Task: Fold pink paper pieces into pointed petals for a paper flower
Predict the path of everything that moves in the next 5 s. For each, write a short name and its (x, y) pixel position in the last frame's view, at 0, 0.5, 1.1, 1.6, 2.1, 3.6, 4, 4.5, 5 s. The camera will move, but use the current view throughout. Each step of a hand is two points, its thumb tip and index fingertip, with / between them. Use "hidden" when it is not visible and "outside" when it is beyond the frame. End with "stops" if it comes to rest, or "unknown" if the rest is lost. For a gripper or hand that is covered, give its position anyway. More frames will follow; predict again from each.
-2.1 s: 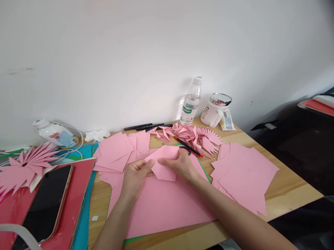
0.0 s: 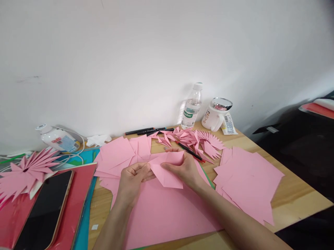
small pink origami paper with folded corners: (166, 169) (165, 169) (156, 160) (153, 156) (156, 155) (160, 182) (164, 192) (164, 197) (162, 196)
left hand: (152, 165)/(154, 167) (155, 167)/(155, 173) (151, 162)/(150, 164) (147, 160)/(149, 160) (153, 163)/(152, 159) outside (158, 226)/(168, 210) (163, 237)/(166, 213) (164, 243)/(166, 213)
right hand: (164, 165)/(167, 154) (162, 166)/(166, 154) (166, 157)/(169, 155) (160, 169)/(154, 167) (161, 164)/(163, 168) (164, 191)/(167, 194) (176, 191)/(170, 183) (175, 234)/(164, 205) (179, 246)/(164, 212)

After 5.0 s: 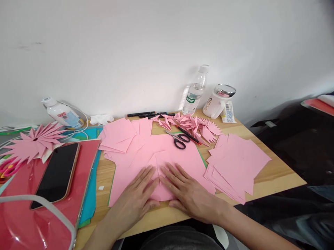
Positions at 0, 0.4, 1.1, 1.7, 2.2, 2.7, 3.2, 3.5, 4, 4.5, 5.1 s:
right hand: (170, 203)/(160, 179) (171, 207)/(159, 183) (173, 210)/(159, 184) (174, 212)/(161, 180) (173, 212)/(160, 182) (173, 211)/(159, 184) (172, 210)/(160, 182) (172, 208)/(161, 177) (172, 208)/(162, 184) (166, 176)/(166, 181) (175, 152)/(167, 151)

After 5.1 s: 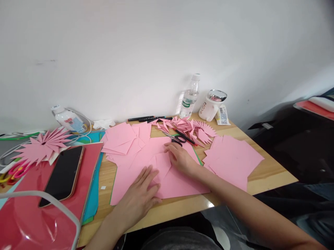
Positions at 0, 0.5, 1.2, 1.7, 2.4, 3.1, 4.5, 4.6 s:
small pink origami paper with folded corners: (159, 166) (156, 156) (157, 163) stops
left hand: (158, 199)/(158, 190) (144, 177)/(146, 167) (152, 170)/(155, 163) (153, 170)/(157, 163) (152, 169)/(157, 162) (153, 170)/(160, 160) (156, 178)/(163, 166) (155, 178)/(162, 166)
right hand: (173, 153)/(165, 152) (175, 167)/(167, 161) (168, 175)/(163, 171) (162, 164)/(166, 167) (164, 167)/(166, 169) (164, 163)/(165, 165) (163, 191)/(159, 171) (162, 192)/(158, 170)

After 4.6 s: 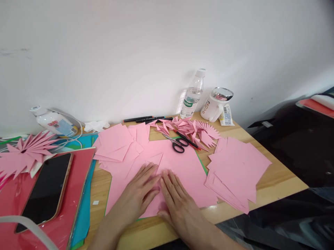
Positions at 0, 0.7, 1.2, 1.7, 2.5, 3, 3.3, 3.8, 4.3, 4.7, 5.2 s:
small pink origami paper with folded corners: (157, 169) (159, 169) (159, 169) (159, 169) (159, 168) (160, 169) (159, 169) (159, 168) (160, 168) (160, 164) (166, 160)
left hand: (156, 190)/(164, 176) (152, 182)/(156, 166) (149, 180)/(158, 167) (152, 179)/(157, 167) (155, 179)/(160, 168) (156, 181)/(161, 179) (155, 184)/(163, 180) (150, 187)/(155, 188) (145, 183)/(154, 185) (159, 176)/(154, 152) (165, 159)/(161, 159)
right hand: (163, 205)/(159, 181) (161, 203)/(158, 179) (158, 204)/(155, 182) (157, 205)/(155, 181) (154, 207)/(157, 180) (167, 198)/(165, 179) (171, 195)/(169, 178) (174, 193)/(169, 177) (177, 181)/(171, 170) (163, 161)/(160, 149) (165, 146)/(165, 148)

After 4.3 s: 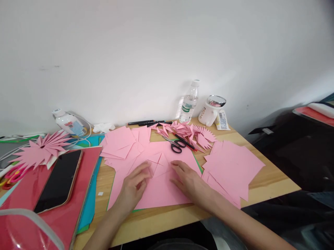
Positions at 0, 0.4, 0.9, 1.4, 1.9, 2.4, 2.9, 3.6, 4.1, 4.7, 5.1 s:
small pink origami paper with folded corners: (158, 165) (158, 161) (164, 157) (154, 153) (159, 166) stops
left hand: (145, 177)/(152, 179) (157, 172)/(153, 150) (163, 154)/(159, 156) (153, 151)/(147, 147) (156, 178)/(160, 181) (153, 172)/(157, 173) (150, 174)/(153, 172) (157, 193)/(161, 179) (157, 191)/(159, 178) (156, 195)/(163, 177) (156, 195)/(162, 180)
right hand: (174, 177)/(169, 167) (162, 159)/(159, 149) (163, 145)/(163, 147) (169, 156)/(159, 157) (167, 179)/(169, 183) (164, 171)/(165, 173) (162, 166)/(157, 169) stops

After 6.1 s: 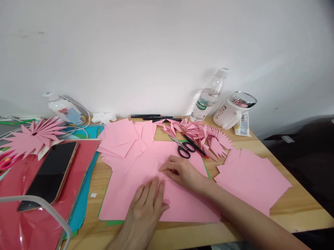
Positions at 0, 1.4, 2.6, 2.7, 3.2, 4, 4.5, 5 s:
small pink origami paper with folded corners: (159, 171) (161, 172) (160, 172) (161, 171) (156, 166) (157, 179) (157, 178) (160, 181)
left hand: (167, 202)/(166, 181) (193, 223)/(172, 180) (160, 203)/(155, 184) (159, 203)/(155, 184) (156, 201)/(145, 182) (158, 196)/(162, 185) (152, 191)/(164, 179) (155, 195)/(166, 187)
right hand: (166, 170)/(160, 173) (168, 177)/(168, 180) (175, 177)/(175, 181) (178, 176)/(177, 181) (161, 166)/(157, 156) (165, 186)/(157, 185) (168, 188)/(158, 187) (171, 192)/(161, 188)

